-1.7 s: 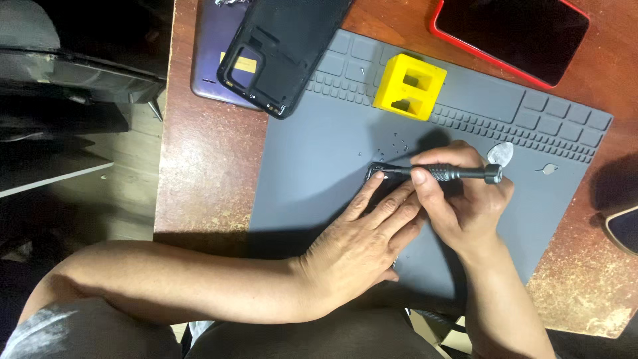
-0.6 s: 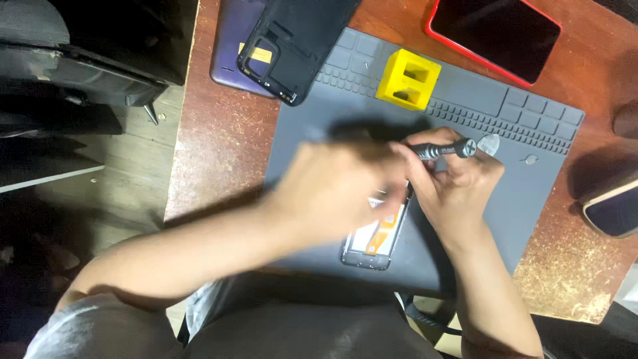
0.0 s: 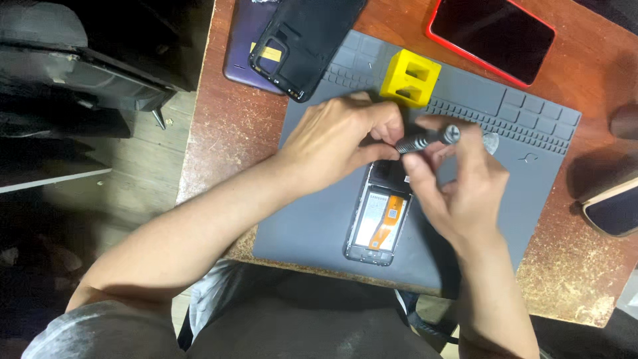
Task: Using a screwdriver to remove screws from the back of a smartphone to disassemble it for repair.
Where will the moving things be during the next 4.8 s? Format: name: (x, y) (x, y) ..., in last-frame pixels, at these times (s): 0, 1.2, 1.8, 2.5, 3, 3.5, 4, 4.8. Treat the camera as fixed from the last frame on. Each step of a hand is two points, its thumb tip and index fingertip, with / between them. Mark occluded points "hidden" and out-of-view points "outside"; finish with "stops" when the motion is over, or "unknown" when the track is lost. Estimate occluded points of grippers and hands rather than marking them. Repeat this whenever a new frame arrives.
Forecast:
gray metal precision screwdriver: (412, 144) (441, 155) (432, 144) (434, 146) (431, 152) (430, 151) (455, 136) (468, 165)
left hand: (395, 158)/(392, 136) (416, 159)/(416, 144) (414, 162)/(430, 126) (413, 164)/(430, 126) (410, 167)/(434, 119) (413, 160)/(432, 124) (409, 128)/(421, 104) (409, 142)/(421, 125)
right hand: (403, 152)/(427, 147) (408, 148)/(433, 139) (402, 144)/(423, 138) (403, 147)/(427, 140) (403, 152)/(420, 139) (400, 150)/(412, 142) (443, 129)/(443, 132) (453, 159)/(453, 155)

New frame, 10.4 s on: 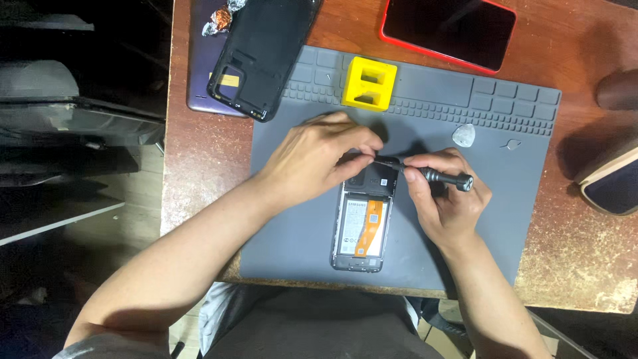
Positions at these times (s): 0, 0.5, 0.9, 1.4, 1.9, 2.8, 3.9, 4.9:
gray metal precision screwdriver: (427, 174) (427, 174) (429, 173) (429, 171) (434, 171) (428, 172) (407, 153) (409, 151)
left hand: (369, 158)/(369, 153) (369, 158)/(373, 152) (367, 157)/(376, 148) (371, 160)/(377, 150) (371, 156)/(379, 151) (369, 156)/(376, 151) (387, 166)/(397, 140) (386, 169)/(397, 136)
right hand: (410, 164)/(413, 160) (409, 165)/(412, 162) (410, 164)/(414, 161) (411, 163)/(417, 161) (415, 161)/(420, 159) (408, 164)/(412, 159) (383, 148)/(383, 141) (383, 152)/(406, 142)

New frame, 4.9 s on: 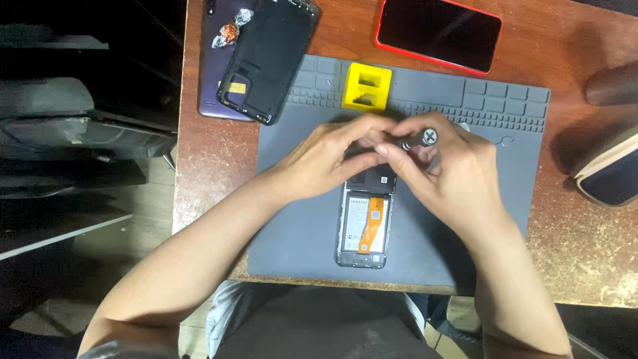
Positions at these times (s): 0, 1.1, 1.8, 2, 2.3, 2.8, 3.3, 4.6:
gray metal precision screwdriver: (407, 146) (395, 152) (406, 150) (412, 146) (418, 148) (432, 141) (423, 140) (436, 151)
left hand: (386, 164)/(395, 132) (386, 167)/(392, 136) (356, 121)/(363, 93) (358, 126)/(370, 105) (360, 131)/(371, 112) (363, 130)/(371, 116) (364, 135)/(374, 119) (380, 164)/(390, 153)
right hand: (383, 148)/(404, 137) (374, 160)/(387, 141) (389, 154)/(392, 151) (384, 147)/(392, 144) (396, 148)/(402, 147) (419, 136)/(417, 133) (412, 138)/(408, 134) (438, 146)/(431, 150)

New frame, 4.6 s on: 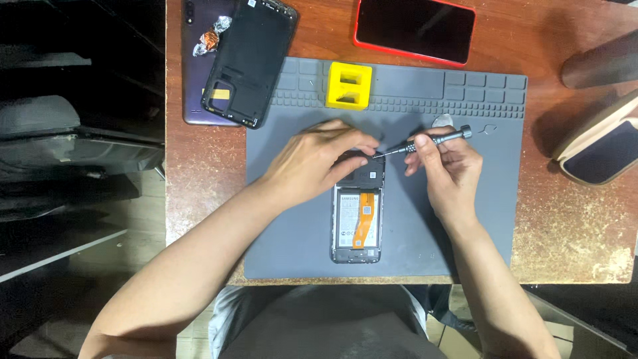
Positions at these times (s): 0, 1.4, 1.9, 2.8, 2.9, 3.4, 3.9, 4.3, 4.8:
gray metal precision screwdriver: (419, 144) (420, 144) (420, 145) (416, 153) (414, 144) (396, 143) (401, 154) (404, 158) (404, 148)
left hand: (365, 160)/(373, 149) (366, 159)/(376, 150) (367, 160)/(376, 150) (367, 156)/(380, 143) (368, 152)/(383, 133) (386, 158)/(391, 133) (391, 164)/(396, 132) (391, 167)/(400, 137) (396, 174)/(406, 128)
right hand: (420, 139)/(414, 144) (415, 139)/(412, 143) (414, 137)/(410, 142) (395, 144)/(400, 141) (389, 142)/(399, 139) (376, 146)/(394, 135) (369, 152)/(384, 144) (375, 162)/(388, 150) (384, 154)/(391, 149)

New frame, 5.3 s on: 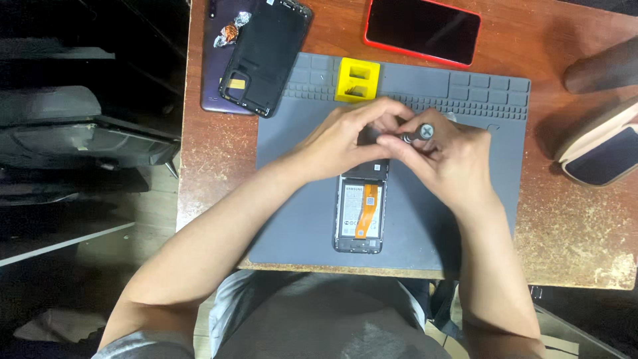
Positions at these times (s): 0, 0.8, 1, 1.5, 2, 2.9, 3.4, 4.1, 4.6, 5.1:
gray metal precision screwdriver: (408, 138) (404, 139) (409, 140) (425, 122) (414, 118) (421, 116) (425, 119) stops
left hand: (401, 161)/(413, 118) (395, 150)/(408, 116) (397, 158)/(409, 119) (361, 91)/(365, 65) (363, 96)/(368, 85) (368, 134)/(377, 117) (368, 134)/(375, 122) (375, 141)/(379, 132) stops
right hand: (386, 139)/(402, 134) (379, 145)/(392, 136) (383, 139)/(397, 135) (406, 123)/(410, 119) (402, 117)/(404, 113) (420, 109)/(415, 112) (428, 111)/(421, 115) (429, 116)/(421, 118) stops

